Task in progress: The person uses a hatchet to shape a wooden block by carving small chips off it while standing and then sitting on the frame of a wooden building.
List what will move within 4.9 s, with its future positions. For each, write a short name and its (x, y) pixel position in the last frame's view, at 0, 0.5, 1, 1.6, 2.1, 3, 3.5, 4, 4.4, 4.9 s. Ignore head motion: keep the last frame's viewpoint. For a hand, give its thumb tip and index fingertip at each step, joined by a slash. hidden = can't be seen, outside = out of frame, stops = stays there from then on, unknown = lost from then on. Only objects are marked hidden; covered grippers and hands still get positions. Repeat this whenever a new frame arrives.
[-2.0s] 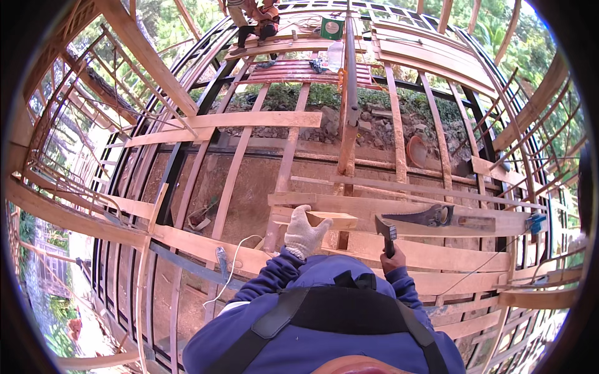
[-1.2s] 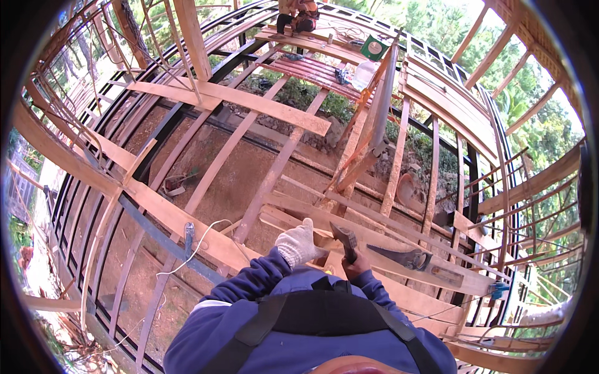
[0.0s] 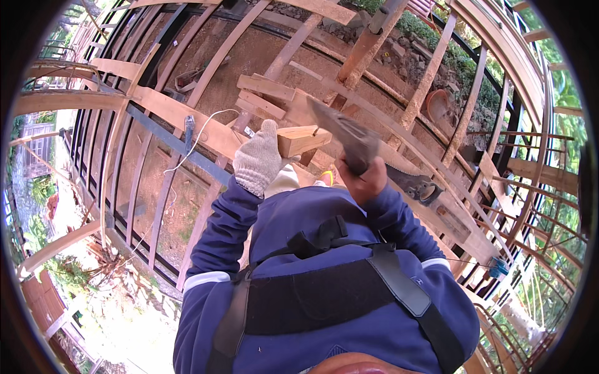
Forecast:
hatchet: (350, 140) (348, 133) (339, 131) (366, 132) (334, 136) (336, 134) (426, 164) (400, 129) (331, 131) (338, 128)
wooden block: (301, 140) (301, 136) (295, 133) (302, 132) (292, 130) (288, 139) (306, 129) (302, 130) (293, 133) (298, 132)
left hand: (296, 155)/(272, 133) (293, 145)/(272, 123) (281, 142)/(266, 120) (279, 146)/(267, 127) (281, 138)/(267, 117) (279, 147)/(267, 129) (288, 139)/(280, 111) (284, 140)/(276, 114) (278, 141)/(270, 115) (279, 140)/(272, 113)
right hand: (341, 163)/(343, 159) (339, 164)/(341, 158) (332, 154)/(337, 152) (342, 159)/(345, 158) (330, 158)/(333, 149) (335, 158)/(337, 157) (357, 146)/(362, 146) (356, 140)/(358, 140) (326, 154)/(334, 151) (331, 157)/(336, 151)

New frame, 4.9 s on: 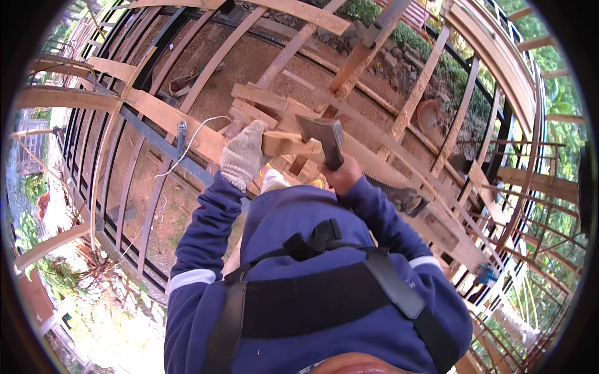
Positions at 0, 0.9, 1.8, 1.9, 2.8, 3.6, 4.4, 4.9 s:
hatchet: (328, 140) (321, 148) (352, 155) (392, 184) (329, 154) (446, 232) (417, 203) (327, 142)
left hand: (270, 150)/(265, 125) (278, 149)/(277, 125) (285, 164)/(262, 140) (290, 163)/(266, 141) (300, 172)/(273, 156) (297, 160)/(268, 149) (296, 150)/(270, 136) (286, 155)/(262, 140)
right hand: (320, 169)/(325, 163) (323, 167)/(329, 163) (339, 175)/(344, 173) (345, 177)/(349, 174) (323, 178)/(330, 178) (363, 184)/(370, 187) (339, 170)/(342, 163) (317, 165)/(320, 168)

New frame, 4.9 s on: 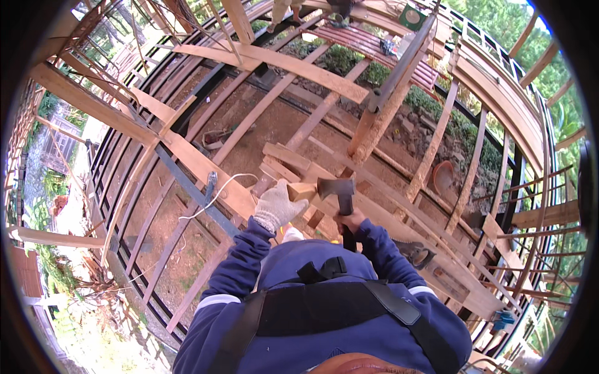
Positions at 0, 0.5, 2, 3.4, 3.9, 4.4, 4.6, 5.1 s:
hatchet: (342, 196) (336, 197) (334, 199) (330, 201) (336, 195) (356, 199) (336, 194) (404, 203)
left hand: (305, 202)/(286, 188) (300, 203)/(279, 189) (295, 207)/(273, 198) (312, 207)/(290, 196) (306, 205)/(285, 194) (310, 202)/(289, 193) (304, 206)/(284, 195) (307, 211)/(286, 200)
right hand: (333, 216)/(335, 219) (333, 224)/(334, 219) (329, 228)/(334, 229) (334, 224)/(339, 222) (332, 222)/(337, 224) (340, 216)/(345, 213) (333, 224)/(337, 223) (345, 205)/(346, 206)

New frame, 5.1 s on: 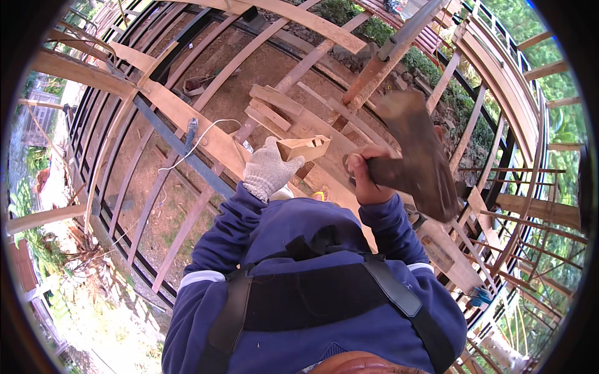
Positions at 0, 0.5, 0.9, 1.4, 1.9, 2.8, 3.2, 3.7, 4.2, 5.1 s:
hatchet: (416, 164) (335, 143) (348, 151) (380, 144) (359, 137) (335, 149) (335, 139) (341, 136) (342, 137) (338, 150)
left hand: (300, 160)/(276, 147) (299, 158)/(275, 144) (303, 159)/(278, 148) (302, 156)/(277, 143) (304, 158)/(279, 145) (306, 156)/(280, 142) (307, 153)/(281, 141) (305, 153)/(281, 142) (305, 149)/(281, 137) (310, 154)/(286, 141)
right hand: (348, 157)/(349, 158) (327, 177)/(330, 181) (337, 171)/(339, 172) (343, 163)/(346, 162) (337, 167)/(340, 170) (332, 171)/(337, 171) (331, 174)/(335, 174) (336, 171)/(340, 172) (334, 169)/(337, 172) (333, 171)/(337, 168)

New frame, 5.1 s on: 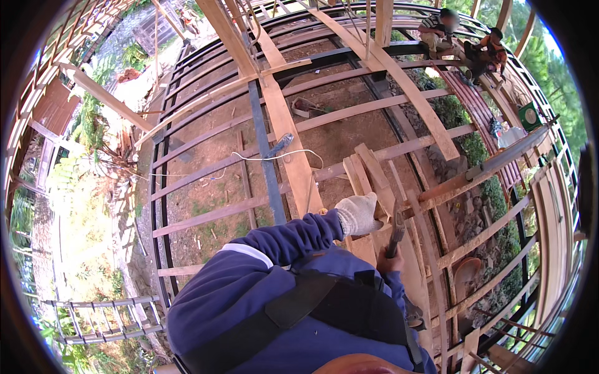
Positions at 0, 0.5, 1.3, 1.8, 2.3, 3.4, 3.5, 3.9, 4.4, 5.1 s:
hatchet: (396, 234) (392, 225) (391, 229) (416, 268) (416, 277) (455, 283) (446, 300) (444, 260) (423, 241) (388, 239)
wooden block: (380, 216) (378, 213) (370, 217) (368, 224) (379, 228) (378, 221) (377, 221) (378, 223) (379, 224) (369, 221)
left hand: (379, 224)/(368, 203) (378, 222)/(366, 202) (364, 226)/(351, 207) (345, 227)/(355, 206) (368, 238)/(368, 214) (364, 227)/(360, 206) stops
right hand: (382, 248)/(386, 247) (382, 247)/(385, 246) (375, 250)/(377, 250) (405, 268)/(409, 267) (396, 258)/(401, 254) (419, 254)/(420, 254) (416, 259)/(415, 259) (408, 248)/(413, 245) (399, 249)/(403, 248) (372, 254)/(375, 256)

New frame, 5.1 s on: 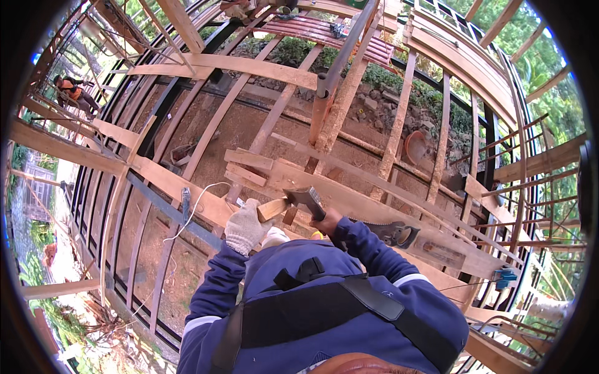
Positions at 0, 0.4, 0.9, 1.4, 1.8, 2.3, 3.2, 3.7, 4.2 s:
hatchet: (310, 201) (317, 201) (311, 202) (301, 190) (298, 198) (292, 187) (298, 197) (311, 168) (291, 190)
wooden block: (272, 209) (274, 211) (260, 204) (258, 184) (260, 181) (257, 187) (252, 188) (262, 180) (250, 182)
left hand: (273, 220)/(258, 207) (279, 223)/(258, 210) (264, 214)/(250, 203) (255, 194)/(241, 180) (259, 193)/(245, 179) (254, 195)/(239, 182) (252, 198)/(238, 183) (255, 185)/(242, 171) (248, 193)/(236, 179)
right hand: (309, 223)/(313, 222) (313, 223)/(316, 224) (309, 229)/(312, 226) (297, 218)/(303, 215) (301, 218)/(305, 216) (292, 218)/(298, 215) (302, 223)/(308, 221) (288, 204)/(293, 204) (294, 215)/(301, 213)

